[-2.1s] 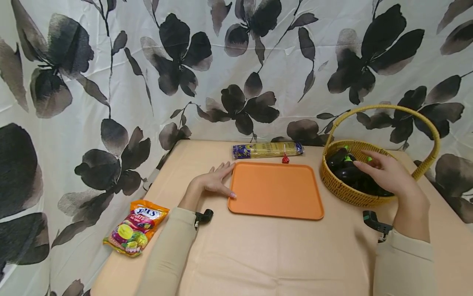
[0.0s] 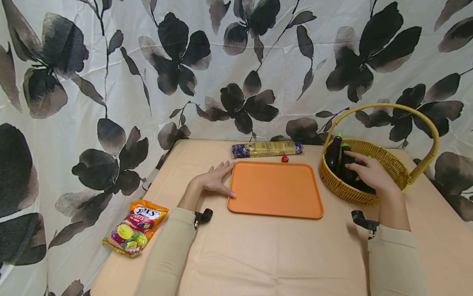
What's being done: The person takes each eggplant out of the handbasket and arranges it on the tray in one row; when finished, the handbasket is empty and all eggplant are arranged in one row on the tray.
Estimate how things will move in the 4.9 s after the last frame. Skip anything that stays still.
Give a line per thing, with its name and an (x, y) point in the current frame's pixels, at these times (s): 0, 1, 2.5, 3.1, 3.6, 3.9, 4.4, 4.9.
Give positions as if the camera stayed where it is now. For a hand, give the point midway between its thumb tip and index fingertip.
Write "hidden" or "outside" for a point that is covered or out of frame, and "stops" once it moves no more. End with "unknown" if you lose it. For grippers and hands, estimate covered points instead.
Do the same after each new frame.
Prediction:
dark purple eggplant: (347, 164) (340, 154) (289, 160) (270, 169) (262, 174) (257, 178) (252, 182) (247, 182)
right hand: (346, 157) (343, 153) (288, 159) (267, 168) (257, 175) (251, 179) (245, 182) (242, 181)

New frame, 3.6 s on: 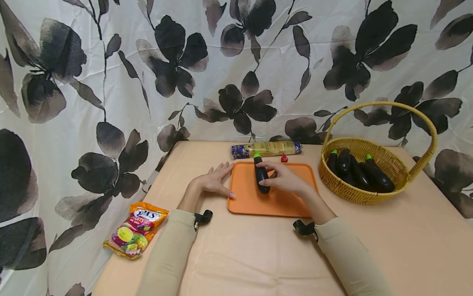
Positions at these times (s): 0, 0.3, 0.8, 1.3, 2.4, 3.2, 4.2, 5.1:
dark purple eggplant: (261, 174) (256, 179) (252, 183) (246, 183) (239, 184) stops
right hand: (256, 175) (250, 180) (245, 183) (241, 182) (240, 183) (272, 153) (323, 140) (346, 147)

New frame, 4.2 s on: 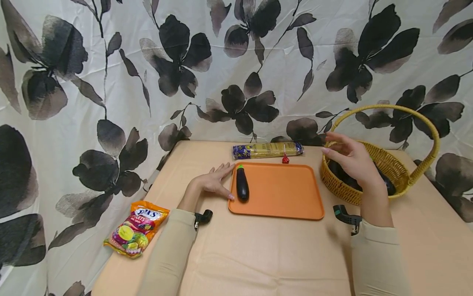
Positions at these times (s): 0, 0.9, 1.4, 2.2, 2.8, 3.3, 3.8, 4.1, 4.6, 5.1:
dark purple eggplant: (345, 164) (345, 164) (346, 162) (346, 161) (347, 158) (348, 153) (347, 150) (346, 151) (329, 148) (307, 148)
right hand: (326, 141) (347, 149) (345, 156) (344, 159) (345, 158) (345, 154) (346, 152) (346, 157) (328, 154) (306, 150)

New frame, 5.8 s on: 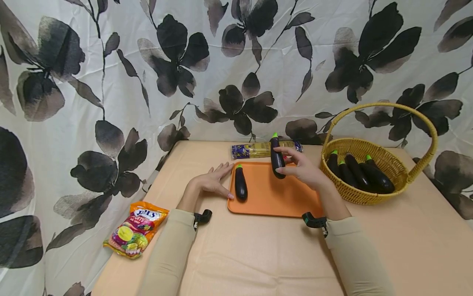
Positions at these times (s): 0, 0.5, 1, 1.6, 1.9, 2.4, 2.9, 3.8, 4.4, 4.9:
dark purple eggplant: (277, 157) (263, 169) (257, 178) (254, 185) stops
right hand: (274, 160) (259, 172) (253, 180) (249, 185) (248, 185) (248, 185) (251, 181) (284, 153) (323, 144) (344, 144)

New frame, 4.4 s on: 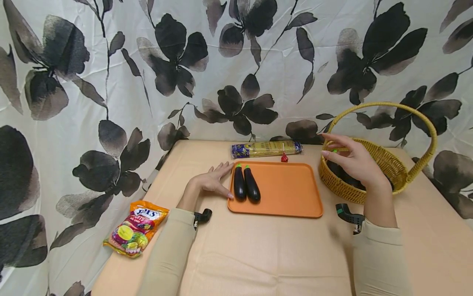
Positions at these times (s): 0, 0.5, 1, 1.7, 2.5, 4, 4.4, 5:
dark purple eggplant: (377, 176) (377, 176) (377, 176) (371, 175) (368, 174) (354, 157) (350, 157) (328, 151)
right hand: (323, 144) (343, 144) (362, 152) (370, 166) (369, 170) (350, 153) (347, 155) (326, 151)

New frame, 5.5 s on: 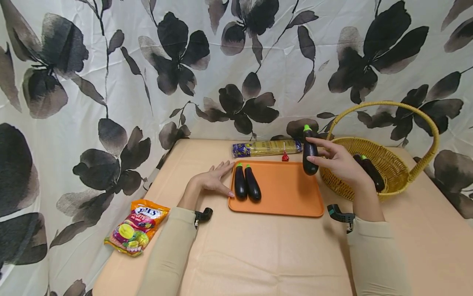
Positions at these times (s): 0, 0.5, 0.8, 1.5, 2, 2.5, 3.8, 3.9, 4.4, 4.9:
dark purple eggplant: (310, 151) (293, 157) (286, 163) (274, 176) (269, 181) (267, 184) stops
right hand: (307, 149) (289, 156) (281, 162) (265, 174) (260, 180) (257, 181) (261, 177) (264, 172) (288, 153) (318, 143)

